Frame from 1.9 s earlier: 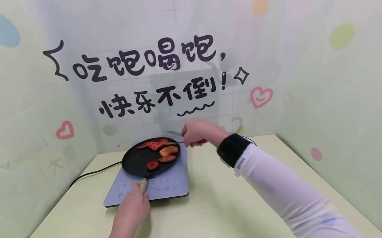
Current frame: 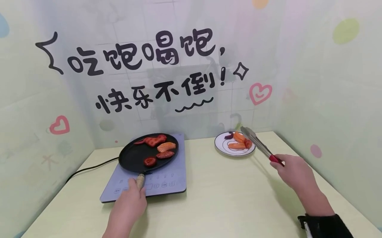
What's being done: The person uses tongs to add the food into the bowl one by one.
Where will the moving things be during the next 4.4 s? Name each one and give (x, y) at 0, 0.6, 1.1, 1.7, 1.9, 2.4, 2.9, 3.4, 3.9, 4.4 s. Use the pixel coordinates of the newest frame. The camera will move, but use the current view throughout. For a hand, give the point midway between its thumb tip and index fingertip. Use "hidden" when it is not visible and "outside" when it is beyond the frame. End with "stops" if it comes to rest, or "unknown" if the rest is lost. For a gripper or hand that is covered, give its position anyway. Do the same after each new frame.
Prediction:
metal tongs with red handles: (265, 150) (268, 158) (267, 158) (264, 160) (260, 159) (253, 158) stops
right hand: (266, 161) (269, 169) (269, 170) (264, 171) (261, 172) (255, 172) (252, 170) (253, 172) (257, 171) (257, 170)

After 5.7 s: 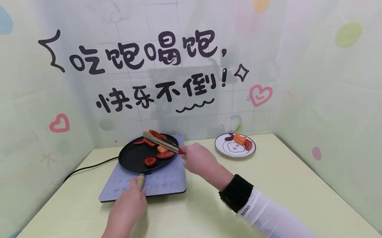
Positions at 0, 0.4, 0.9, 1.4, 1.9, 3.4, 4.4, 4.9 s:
metal tongs with red handles: (169, 145) (167, 155) (168, 157) (168, 156) (178, 146) (254, 151) (254, 150) (253, 144)
orange salmon slice: (152, 138) (150, 146) (150, 150) stops
right hand: (177, 158) (176, 166) (176, 168) (176, 169) (184, 159) (257, 161) (256, 160) (257, 155)

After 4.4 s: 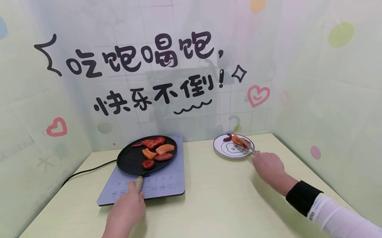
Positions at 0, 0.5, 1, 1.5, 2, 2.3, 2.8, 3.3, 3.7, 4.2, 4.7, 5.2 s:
metal tongs with red handles: (252, 151) (251, 145) (237, 139) (205, 136) (168, 148) (153, 164) (152, 171) (152, 172) (151, 171) (157, 173) (184, 162) (209, 155)
orange salmon slice: (238, 140) (236, 135) (219, 127) (187, 126) (150, 138) (132, 152) (132, 162) stops
right hand: (254, 160) (255, 156) (241, 149) (209, 147) (179, 160) (163, 172) (163, 184) (163, 184) (163, 186) (169, 185) (192, 174) (217, 170)

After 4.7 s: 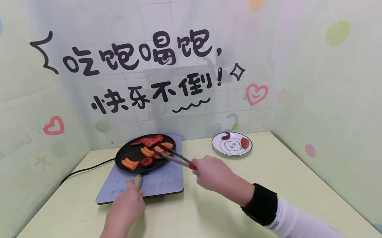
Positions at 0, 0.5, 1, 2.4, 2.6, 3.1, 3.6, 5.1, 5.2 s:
metal tongs with red handles: (182, 161) (208, 153) (226, 152) (239, 150) (238, 149) (236, 146) (235, 145) (236, 150) (235, 149)
right hand: (190, 172) (215, 168) (231, 166) (246, 164) (245, 164) (241, 161) (238, 158) (237, 163) (236, 163)

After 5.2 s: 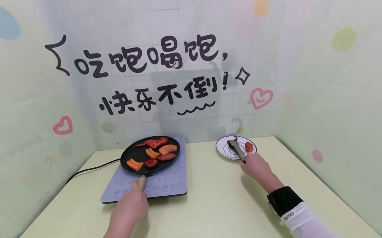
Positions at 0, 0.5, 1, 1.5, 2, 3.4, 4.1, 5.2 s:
metal tongs with red handles: (240, 153) (240, 152) (232, 141) (209, 138) (173, 154) (152, 169) (152, 167) (172, 141)
dark purple octopus tentacle: (232, 140) (232, 141) (219, 124) (193, 118) (152, 135) (137, 157) (137, 158) (140, 158)
right hand: (240, 167) (242, 165) (232, 156) (206, 148) (176, 164) (148, 172) (147, 170) (170, 146)

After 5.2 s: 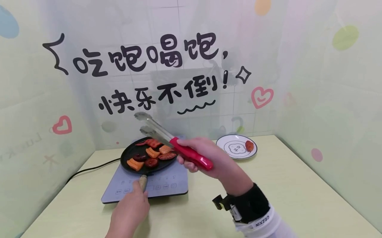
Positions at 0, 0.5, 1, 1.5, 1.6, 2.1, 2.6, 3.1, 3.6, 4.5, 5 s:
metal tongs with red handles: (173, 141) (198, 134) (243, 124) (256, 137) (256, 139) (256, 147) (254, 150) (252, 151) (252, 145) (251, 150) (250, 152)
reddish-brown chicken wing: (249, 146) (249, 146) (249, 146) (249, 146) (249, 146) (249, 146) (248, 146) (246, 145) (241, 143) (238, 145) (238, 146)
right hand: (170, 146) (195, 138) (237, 131) (253, 147) (254, 149) (255, 155) (253, 158) (253, 158) (253, 155) (253, 159) (251, 160)

